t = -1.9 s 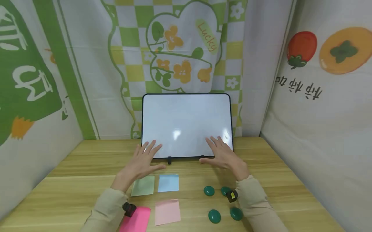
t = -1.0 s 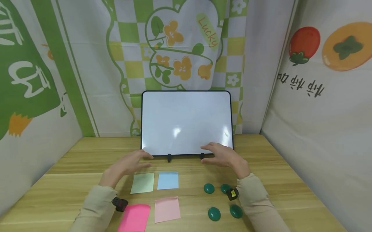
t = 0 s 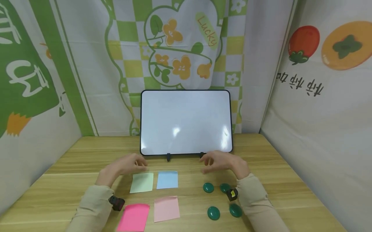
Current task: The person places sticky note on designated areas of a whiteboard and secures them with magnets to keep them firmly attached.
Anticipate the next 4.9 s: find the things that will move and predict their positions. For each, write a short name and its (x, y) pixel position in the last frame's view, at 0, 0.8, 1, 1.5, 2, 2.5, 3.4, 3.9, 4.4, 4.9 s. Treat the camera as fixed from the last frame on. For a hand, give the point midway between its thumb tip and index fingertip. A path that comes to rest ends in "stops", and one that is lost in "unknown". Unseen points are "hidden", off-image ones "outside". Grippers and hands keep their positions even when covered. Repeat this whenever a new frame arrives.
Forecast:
left hand: (143, 167) (140, 173) (139, 174) (136, 176) stops
right hand: (196, 166) (196, 171) (196, 171) (197, 173) (201, 173) (199, 178) (202, 184) (203, 185) (204, 184) (202, 181)

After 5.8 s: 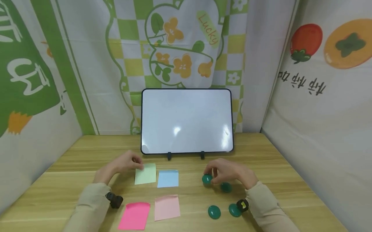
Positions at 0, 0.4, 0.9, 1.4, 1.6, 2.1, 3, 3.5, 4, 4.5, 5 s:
light green sticky note: (146, 174) (148, 164) (151, 152) (152, 140) (152, 137) stops
round green magnet: (208, 180) (207, 179) (208, 179) (207, 179) (207, 180) (206, 179) (200, 169) (193, 158) (182, 146) (174, 140) (163, 133)
left hand: (139, 167) (141, 157) (145, 146) (147, 134) (147, 131) stops
right hand: (203, 177) (203, 177) (203, 177) (202, 177) (202, 178) (201, 177) (196, 168) (189, 157) (179, 146) (170, 140) (159, 134)

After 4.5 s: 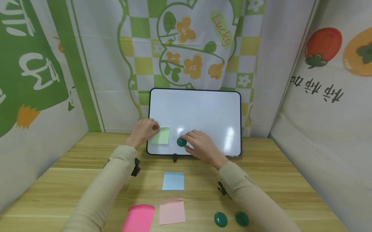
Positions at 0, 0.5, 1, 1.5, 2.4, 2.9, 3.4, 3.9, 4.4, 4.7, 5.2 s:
round green magnet: (182, 142) (170, 134) (166, 130) (164, 128) stops
right hand: (178, 142) (166, 135) (162, 130) (161, 127) (159, 127) (159, 127) (159, 126) (159, 126) (158, 127) (159, 127) (167, 128)

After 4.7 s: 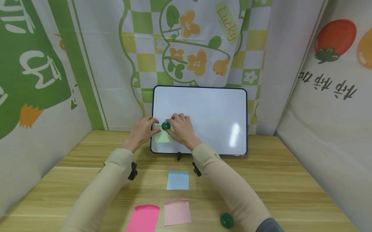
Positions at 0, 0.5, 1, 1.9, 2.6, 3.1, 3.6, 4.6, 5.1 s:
left hand: (155, 127) (154, 130) (153, 132) (153, 143) (155, 155) (156, 164) (157, 176) (141, 205) (137, 205)
right hand: (162, 125) (171, 126) (178, 128) (193, 142) (199, 157) (202, 165) (205, 170) (203, 177) (203, 177)

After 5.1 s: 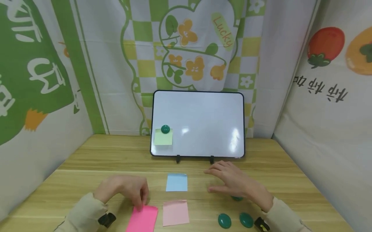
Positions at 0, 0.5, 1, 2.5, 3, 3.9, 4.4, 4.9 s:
hot pink sticky note: (142, 220) (148, 211) (152, 205) (151, 205) (151, 205) (155, 199) (165, 180) (173, 162)
left hand: (136, 206) (141, 197) (147, 192) (148, 192) (148, 192) (151, 186) (159, 169) (165, 153)
right hand: (201, 178) (207, 184) (210, 194) (217, 217) (216, 215) (216, 211) stops

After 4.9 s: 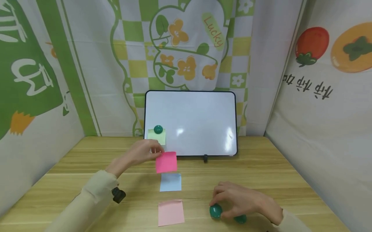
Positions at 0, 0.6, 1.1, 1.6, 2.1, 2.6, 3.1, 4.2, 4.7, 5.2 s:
hot pink sticky note: (166, 162) (176, 149) (176, 142) (177, 138) stops
round green magnet: (216, 211) (217, 212) (216, 212) (217, 211) (217, 210) (214, 202) (206, 184) (189, 147) (184, 138) (182, 131)
left hand: (158, 154) (168, 142) (168, 136) (169, 131) stops
right hand: (209, 208) (209, 208) (209, 208) (210, 208) (210, 206) (208, 200) (200, 182) (184, 147) (180, 138) (176, 131)

